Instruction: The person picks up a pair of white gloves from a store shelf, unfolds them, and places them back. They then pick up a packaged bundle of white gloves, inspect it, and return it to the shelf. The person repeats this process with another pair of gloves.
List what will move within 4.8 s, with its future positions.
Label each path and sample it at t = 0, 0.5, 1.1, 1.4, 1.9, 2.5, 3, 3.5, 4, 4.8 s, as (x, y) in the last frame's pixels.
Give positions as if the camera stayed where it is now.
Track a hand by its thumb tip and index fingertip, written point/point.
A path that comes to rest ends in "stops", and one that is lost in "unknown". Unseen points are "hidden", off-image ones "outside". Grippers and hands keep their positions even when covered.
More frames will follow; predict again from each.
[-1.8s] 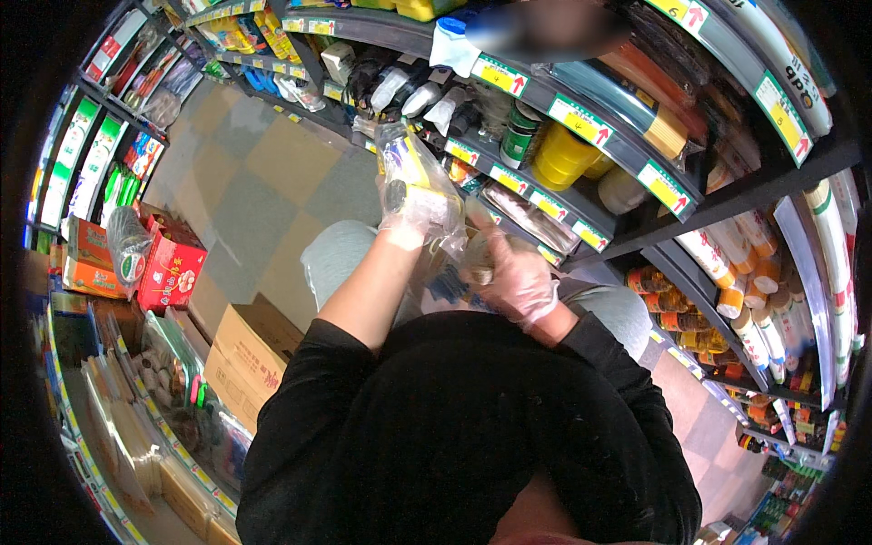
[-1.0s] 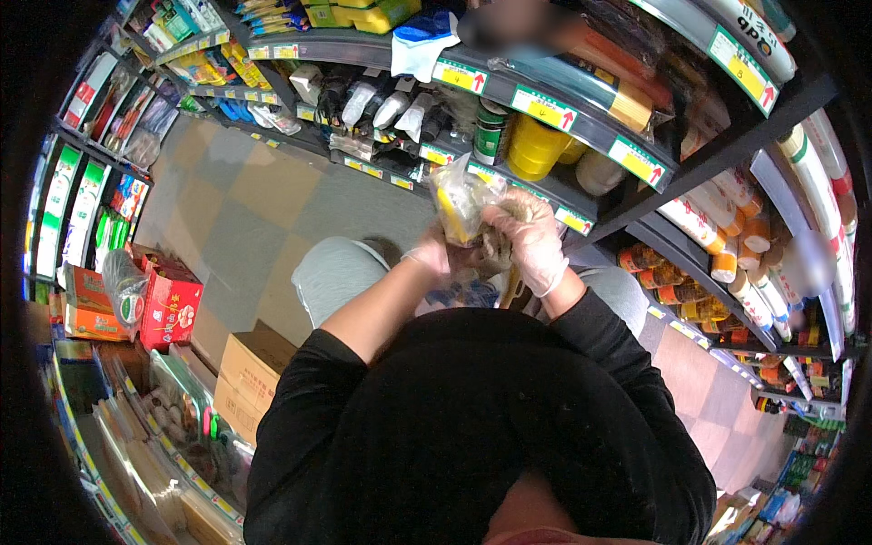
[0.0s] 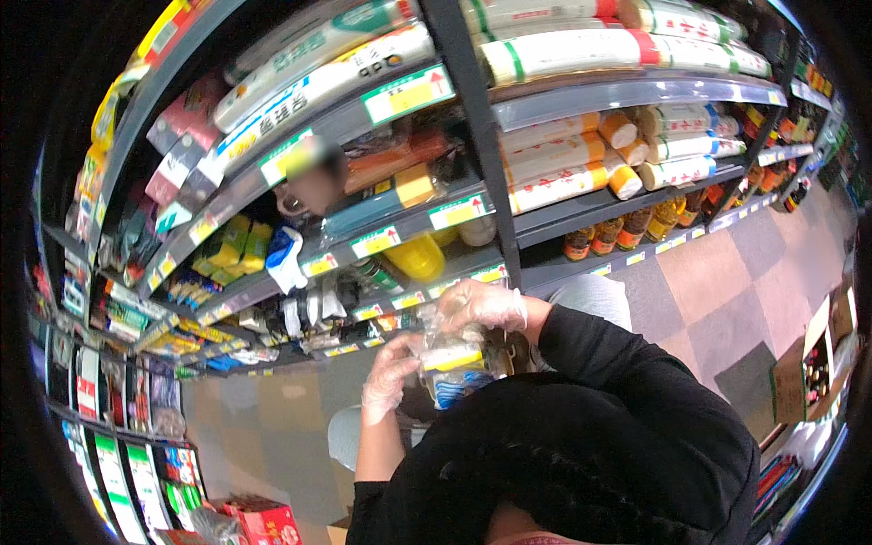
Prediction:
clear plastic bag of small yellow boxes: (451, 354) (460, 344) (466, 343) (452, 343) (466, 314) (428, 340) (430, 361) (393, 343) (387, 332) (374, 339)
gray-brown cleaning rag: (493, 346) (496, 331) (505, 332) (484, 305) (431, 314) (466, 275) (415, 308) (428, 359) (476, 312) (468, 337)
left hand: (417, 360)/(420, 341) (424, 349)/(421, 339) (425, 340)/(441, 319) (403, 323)/(426, 313) (397, 328)/(410, 315) (363, 329)/(388, 322) (383, 308)/(394, 286) (331, 318)/(355, 285) (292, 270)/(332, 240) (277, 252)/(324, 226)
right hand: (446, 331)/(442, 322) (456, 324)/(448, 318) (463, 313)/(453, 303) (460, 273)/(456, 277) (414, 361)/(393, 330) (469, 246)/(459, 245) (413, 319)/(397, 288) (420, 362)/(399, 338) (464, 274)/(432, 289) (449, 330)/(419, 321)

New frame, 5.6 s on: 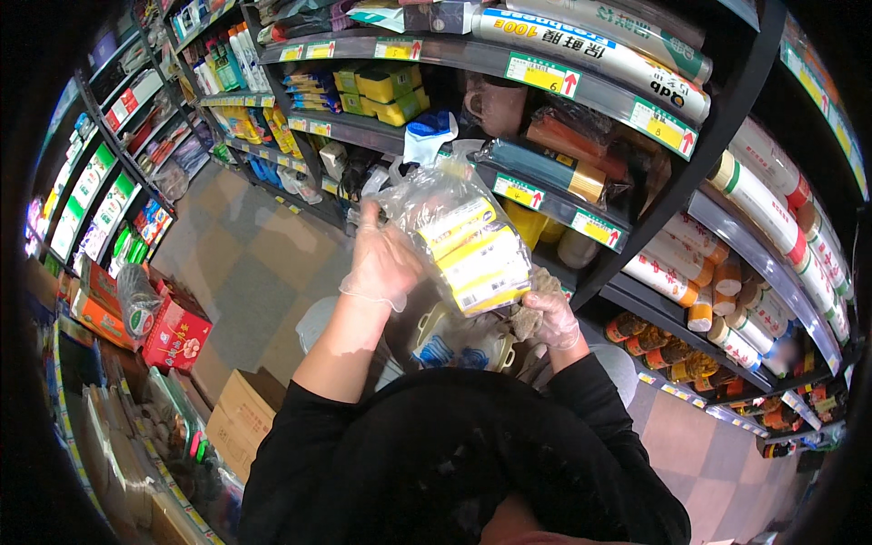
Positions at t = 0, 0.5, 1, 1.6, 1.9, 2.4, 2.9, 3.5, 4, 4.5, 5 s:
clear plastic bag of small yellow boxes: (466, 248) (466, 251) (459, 263) (517, 304) (533, 299) (530, 301) (510, 296) (486, 283) (483, 268) (482, 255) (470, 296)
gray-brown cleaning rag: (534, 305) (531, 304) (549, 284) (550, 253) (587, 274) (584, 232) (593, 268) (542, 293) (501, 288) (517, 293) (485, 284)
left hand: (374, 191)/(436, 190) (396, 184)/(441, 187) (403, 202)/(440, 200) (490, 220)/(521, 235) (507, 216)/(531, 229) (511, 211)/(547, 250) (471, 191)/(519, 220) (441, 196)/(487, 216) (439, 195)/(484, 202) (495, 236)/(513, 220) (481, 254)/(478, 226)
right hand: (527, 296)/(509, 263) (523, 295)/(512, 265) (553, 258)/(555, 247) (538, 263)/(556, 246) (593, 251)/(602, 247) (589, 237)/(576, 210) (617, 247)/(597, 227) (543, 275)/(540, 252) (491, 295)/(504, 265) (497, 295)/(497, 274) (477, 279)/(475, 267)

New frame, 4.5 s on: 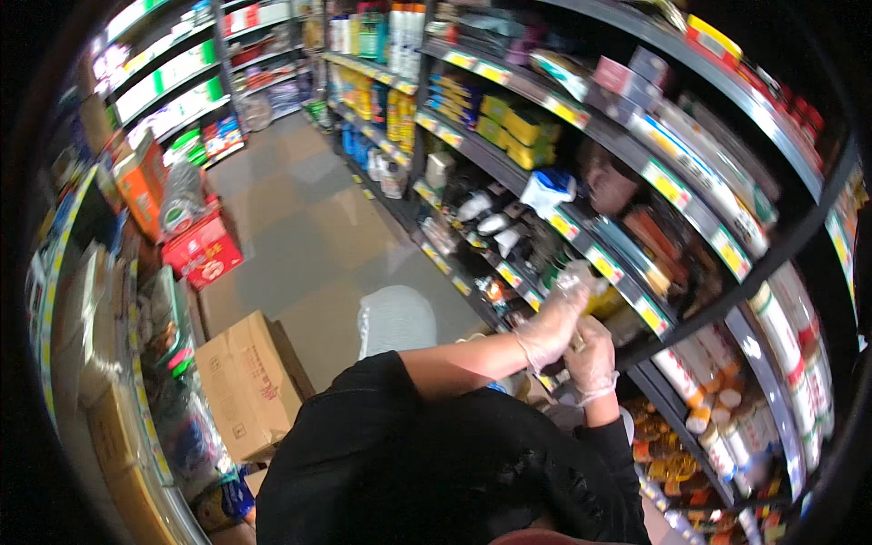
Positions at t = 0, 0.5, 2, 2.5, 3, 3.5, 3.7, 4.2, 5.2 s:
clear plastic bag of small yellow boxes: (561, 302) (538, 332) (507, 297) (511, 315) (494, 293) (503, 293) (505, 306) (509, 327) (509, 325)
gray-brown cleaning rag: (576, 343) (555, 327) (519, 293) (565, 289) (541, 332) (542, 350) (545, 343) (533, 356) (530, 354)
left hand: (583, 291)/(594, 284) (564, 301)/(563, 278) (491, 245)/(514, 261) (507, 241)/(538, 264) (477, 218)/(509, 241) (481, 205)/(513, 230) (501, 234)/(524, 260) (510, 289)/(514, 314) (487, 322)/(495, 293)
right hand: (560, 340)/(567, 322) (550, 321)/(553, 310) (519, 306)/(514, 282) (582, 267)/(579, 236) (554, 314)/(544, 305) (555, 315)/(547, 308) (549, 322)/(545, 300) (538, 325)/(534, 327) (540, 323)/(534, 325)

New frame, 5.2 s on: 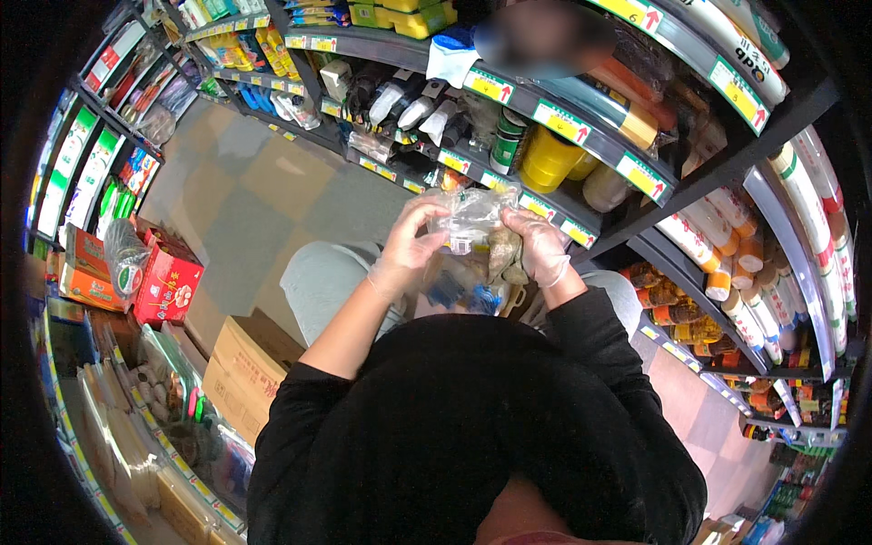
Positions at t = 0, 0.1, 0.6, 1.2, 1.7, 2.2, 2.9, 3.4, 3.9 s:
clear plastic bag of small yellow boxes: (469, 229) (470, 228) (472, 234) (471, 235) (468, 240) (470, 243) (478, 260) (490, 268) (421, 211)
gray-brown cleaning rag: (505, 255) (507, 255) (509, 255) (514, 256) (531, 234) (519, 259) (526, 271) (518, 272) (525, 249)
left hand: (442, 234)/(438, 198) (447, 235)/(437, 191) (453, 230)/(455, 200) (450, 220)/(444, 215) (456, 205)/(459, 212) (457, 208)/(458, 214) (469, 232)/(467, 201) (491, 259)/(481, 252) (426, 201)/(421, 206)
right hand: (507, 214)/(500, 219) (510, 214)/(503, 216) (512, 214)/(503, 220) (514, 216)/(508, 220) (522, 217)/(533, 184) (508, 229)/(510, 230) (515, 236)/(512, 234) (506, 245)/(502, 247) (523, 217)/(514, 216)

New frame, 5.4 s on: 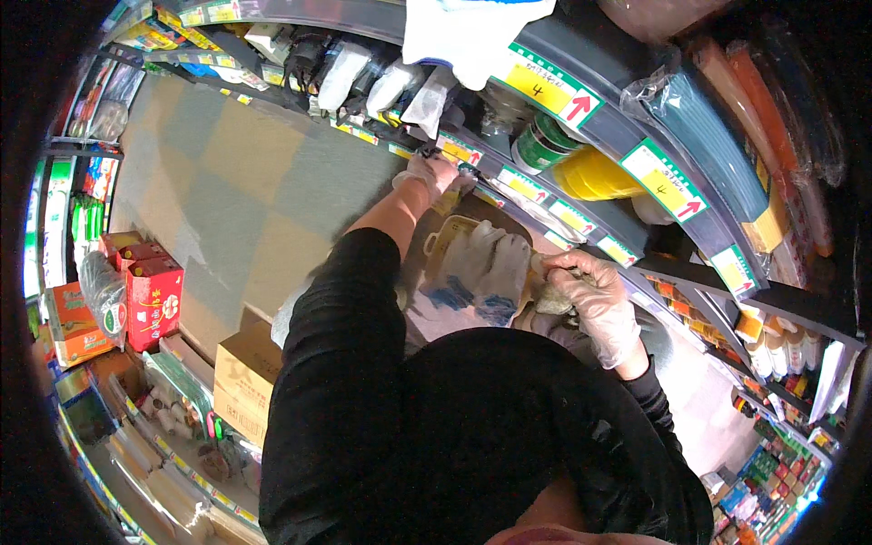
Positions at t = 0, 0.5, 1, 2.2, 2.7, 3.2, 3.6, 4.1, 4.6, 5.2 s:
gray-brown cleaning rag: (559, 294) (564, 294) (589, 292) (575, 259) hidden hidden hidden (547, 371) (552, 344) (559, 367)
packaged bundle of white gloves with blue cuffs: (505, 278) (505, 278) (505, 278) hidden hidden (493, 252) (476, 253) (523, 307) (534, 301) (468, 313)
left hand: (451, 174)/(446, 168) (452, 178)/(451, 176) (446, 191)/(450, 180) (511, 276)/(499, 256) (508, 274)/(496, 258) (486, 265)/(480, 244) (442, 265)/(433, 239) (498, 367)/(446, 260) (515, 384)/(480, 261) (440, 300)/(448, 240)
right hand: (554, 276)/(546, 268) (568, 270)/(559, 260) (600, 259)/(593, 253) (578, 260)/(573, 259) (580, 261)/(572, 256) (590, 245)/(589, 238) (615, 270)/(620, 247) (567, 349)/(532, 287) (562, 313)/(539, 263) (564, 346)/(540, 285)

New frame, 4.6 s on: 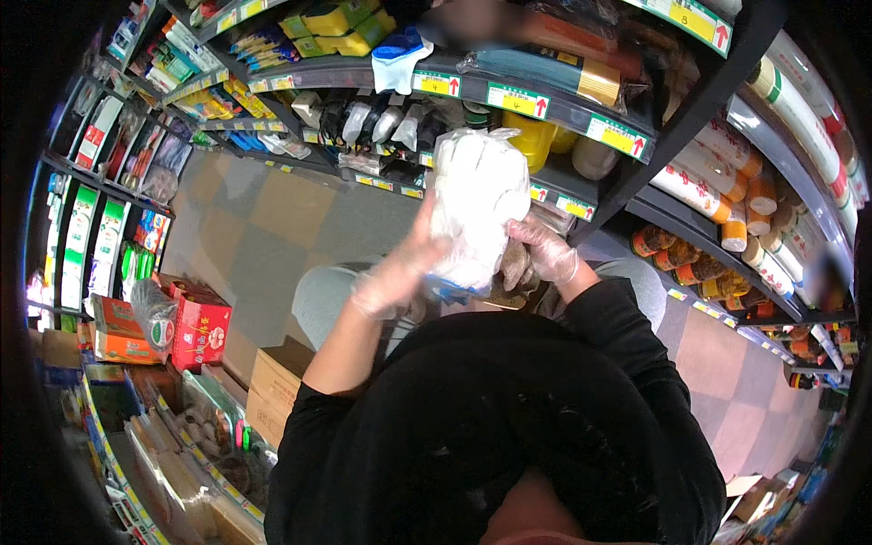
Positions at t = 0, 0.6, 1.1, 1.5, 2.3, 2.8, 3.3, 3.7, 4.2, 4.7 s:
gray-brown cleaning rag: (516, 264) (510, 259) (505, 274) (506, 268) (496, 275) (515, 288) (508, 275) (503, 260) stops
packaged bundle of white gloves with blue cuffs: (477, 211) (440, 220) (436, 216) (421, 230) (399, 245) (361, 228) (370, 178) (379, 168) (400, 169) hidden
left hand: (456, 240)/(435, 189) (408, 206)/(422, 195) (406, 199)/(432, 205) (444, 230)/(441, 211) (436, 240)/(442, 235) (374, 219)/(358, 242) (380, 181)/(387, 186) (392, 173)/(399, 174) (433, 197)/(425, 182) (428, 185)/(424, 185)
right hand: (507, 224)/(490, 206) (497, 225)/(479, 200) (486, 237)/(460, 221) (490, 232)/(468, 209) (469, 241)/(467, 216) (469, 257)/(473, 235) (480, 260)/(479, 239) (489, 267)/(473, 235) (502, 253)/(498, 231) (502, 238)/(501, 229)

